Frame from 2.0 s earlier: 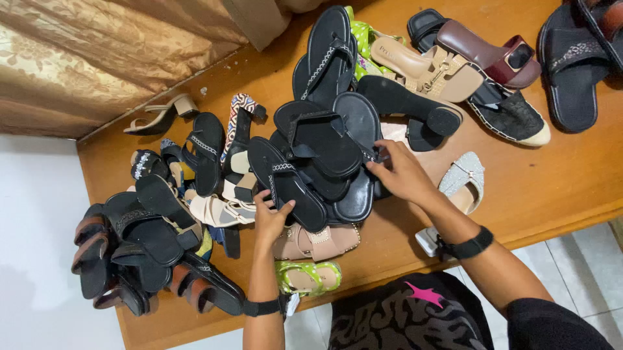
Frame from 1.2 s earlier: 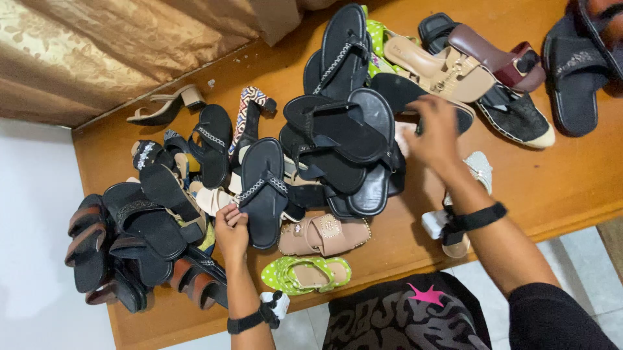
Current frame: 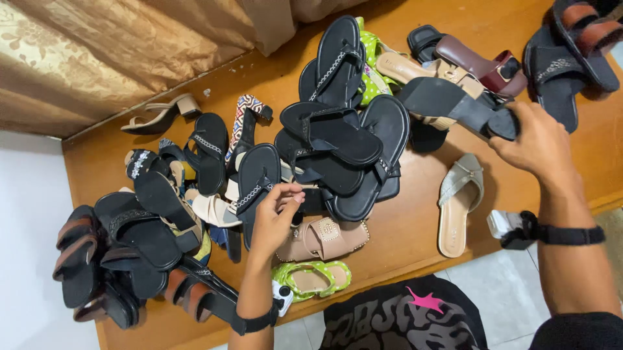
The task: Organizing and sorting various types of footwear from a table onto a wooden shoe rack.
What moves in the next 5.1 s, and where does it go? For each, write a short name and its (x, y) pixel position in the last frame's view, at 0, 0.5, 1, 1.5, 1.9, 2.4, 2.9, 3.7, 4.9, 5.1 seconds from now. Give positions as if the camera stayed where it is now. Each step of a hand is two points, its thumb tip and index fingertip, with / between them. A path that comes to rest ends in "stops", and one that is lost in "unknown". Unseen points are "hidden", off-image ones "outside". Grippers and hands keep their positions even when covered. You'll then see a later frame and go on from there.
beige woven-strap heeled sandal: (458, 107) (492, 153) (488, 185) (516, 133) (521, 147) (529, 151) (535, 154) (549, 167) (527, 171) (522, 187)
beige buckle-strap sandal: (428, 74) (428, 74) (428, 74) (428, 74) (431, 94) (414, 100) (416, 93) (394, 76) (471, 124) (469, 134)
left hand: (299, 197)/(299, 190) (329, 197)/(331, 189) (436, 192)/(441, 153) (514, 150)/(509, 138) (440, 99)/(440, 71) (425, 102)/(426, 77) (427, 85)/(434, 72) (409, 69)/(400, 54) (497, 140)/(493, 129) (492, 158)/(491, 147)
right hand: (494, 141)/(510, 108) (527, 177)/(506, 182) (538, 169)/(496, 174) (518, 148)/(512, 122) (532, 141)/(520, 127) (544, 139)/(523, 129) (552, 146)/(530, 132) (571, 157)/(548, 142) (561, 160)/(544, 149) (555, 180)/(544, 162)

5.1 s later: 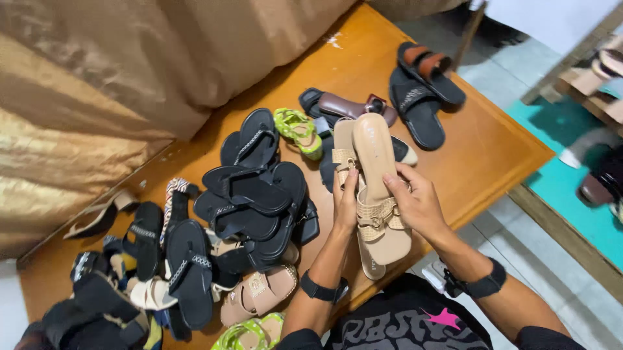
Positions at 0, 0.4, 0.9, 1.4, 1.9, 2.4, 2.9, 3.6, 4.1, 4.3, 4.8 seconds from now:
beige woven-strap heeled sandal: (379, 188) (388, 215) (434, 228) (521, 241) (546, 210) (548, 173) (558, 158) (565, 145) (567, 143) (574, 141) (574, 141)
beige buckle-strap sandal: (346, 156) (361, 187) (416, 204) (506, 210) (535, 182) (533, 158) (539, 152) (550, 146) (551, 145) (564, 142) (564, 142)
left hand: (352, 171)/(356, 162) (365, 199)/(373, 188) (427, 222)/(438, 207) (561, 242)/(549, 229) (592, 188)/(570, 188) (574, 147)/(554, 150) (578, 132)/(549, 135) (567, 125)/(552, 113) (559, 128)/(552, 115) (567, 132)/(547, 116) (566, 183)/(549, 171)
right hand: (387, 176)/(382, 165) (386, 211)/(399, 194) (447, 229)/(465, 221) (552, 281)/(554, 267) (585, 238)/(572, 231) (559, 186)/(550, 184) (552, 171)/(546, 166) (565, 128)/(559, 125) (565, 135)/(561, 128) (569, 143)/(558, 140) (567, 187)/(554, 187)

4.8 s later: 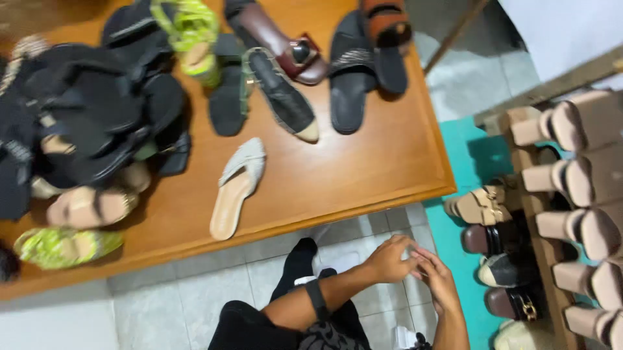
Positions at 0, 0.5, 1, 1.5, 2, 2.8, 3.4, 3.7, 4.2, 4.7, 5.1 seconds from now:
mint green sandal with black sole: (229, 87) (229, 87) (229, 87) (229, 87) (234, 87) (235, 134) stops
lime green polka-dot sandal: (68, 247) (68, 247) (68, 247) (68, 247) (68, 247) (68, 247) (68, 247) (73, 241) (84, 244) (107, 248) (173, 202)
left hand: (414, 257)/(412, 237) (261, 227)/(263, 215) (129, 247)/(135, 234) (225, 142)/(211, 124) (247, 130)/(211, 96) (215, 162)/(226, 158) outside outside (45, 241)/(37, 232) (75, 240)/(74, 233) (148, 205)/(146, 202)
right hand: (423, 255)/(417, 247) (384, 233)/(382, 221) (278, 206)/(280, 188) (270, 140)/(266, 126) (307, 120)/(304, 108) (249, 146)/(245, 134) (157, 99)/(160, 93) (124, 104)/(126, 96) (115, 128)/(113, 116) (166, 122)/(165, 109) (184, 124)/(183, 111)

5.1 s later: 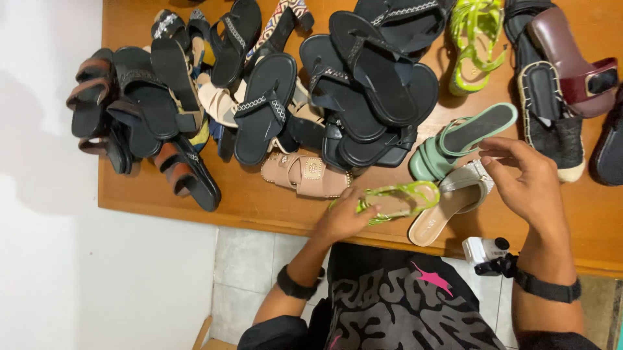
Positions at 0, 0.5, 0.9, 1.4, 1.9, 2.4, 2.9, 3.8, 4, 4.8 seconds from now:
lime green polka-dot sandal: (387, 203) (373, 199) stops
dusty pink studded slide: (319, 179) (321, 176) (295, 182) (276, 172) (276, 169) (287, 173) (298, 191) (281, 179) (284, 179) (272, 173)
dusty pink studded slide: (279, 170) (280, 167) (255, 180) (244, 174) (250, 170) (247, 172) (257, 191) (241, 174) stops
left hand: (378, 206)/(364, 195) (327, 179)/(298, 150) (294, 184)/(269, 163) (238, 178)/(229, 164) (249, 177)/(229, 156) (242, 178)/(226, 163) (245, 191)/(233, 173) (236, 180)/(230, 168) (235, 179)/(229, 160) (232, 165)/(234, 157)
right hand: (486, 158)/(487, 143) (469, 162)/(471, 144) (413, 171)/(415, 153) (282, 179)/(285, 164) (251, 183)/(263, 152) (273, 185)/(290, 158) (289, 199)/(302, 169) (276, 185)/(289, 164) (278, 183)/(291, 166) (265, 178)/(273, 157)

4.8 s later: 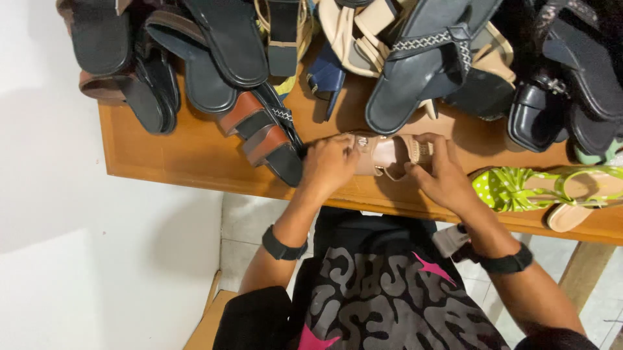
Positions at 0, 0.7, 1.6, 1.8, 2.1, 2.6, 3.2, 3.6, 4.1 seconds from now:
black flip-flop with white cross-stitched strap: (424, 56) (414, 31) (455, 63) (442, 76) stops
dusty pink studded slide: (362, 154) (349, 159) stops
black flip-flop with patterned strap: (582, 58) (582, 58) (582, 58) (582, 58) (582, 58) (545, 28) outside stops
black rhinestone slide with tan insole: (537, 110) (537, 110) (537, 110) (537, 110) (537, 110) (537, 110) (547, 102) (551, 93) outside
left hand: (361, 144)/(352, 129) (361, 104)/(356, 102) (428, 151)/(415, 134) (465, 157)/(460, 146) (543, 116)/(514, 103) (573, 53)/(530, 76) (550, 123)/(529, 69) (544, 97)/(565, 54) (560, 27)/outside
right hand: (411, 164)/(425, 136) (572, 200)/(560, 168) outside outside outside outside outside outside outside

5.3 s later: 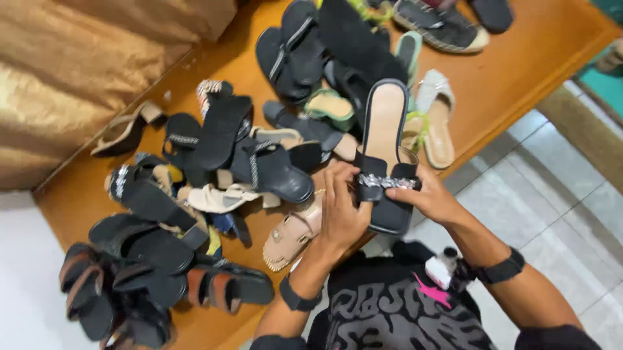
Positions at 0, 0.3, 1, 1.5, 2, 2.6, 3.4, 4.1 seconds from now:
black rhinestone slide with tan insole: (386, 157) (497, 188) (451, 212) (328, 192) (269, 155) stops
black rhinestone slide with tan insole: (129, 182) (129, 182) (129, 182) (129, 182) (129, 182) (135, 187) (149, 173) (131, 250)
black rhinestone slide with tan insole: (117, 181) (117, 181) (117, 181) (117, 181) (117, 181) (117, 181) (143, 183) (105, 265)
left hand: (368, 192)/(354, 167) (470, 228)/(446, 174) (425, 223)/(413, 210) (275, 235)/(273, 219) (154, 262)/(162, 254) (141, 308)/(148, 299) (134, 260)/(140, 254) (47, 313)/(64, 252)
right hand: (391, 193)/(390, 174) (500, 235)/(497, 213) (510, 223)/(503, 214) (381, 200)/(368, 189) (297, 131)/(301, 120) (144, 180)/(145, 162) (157, 172)/(149, 158) (144, 235)/(142, 228)

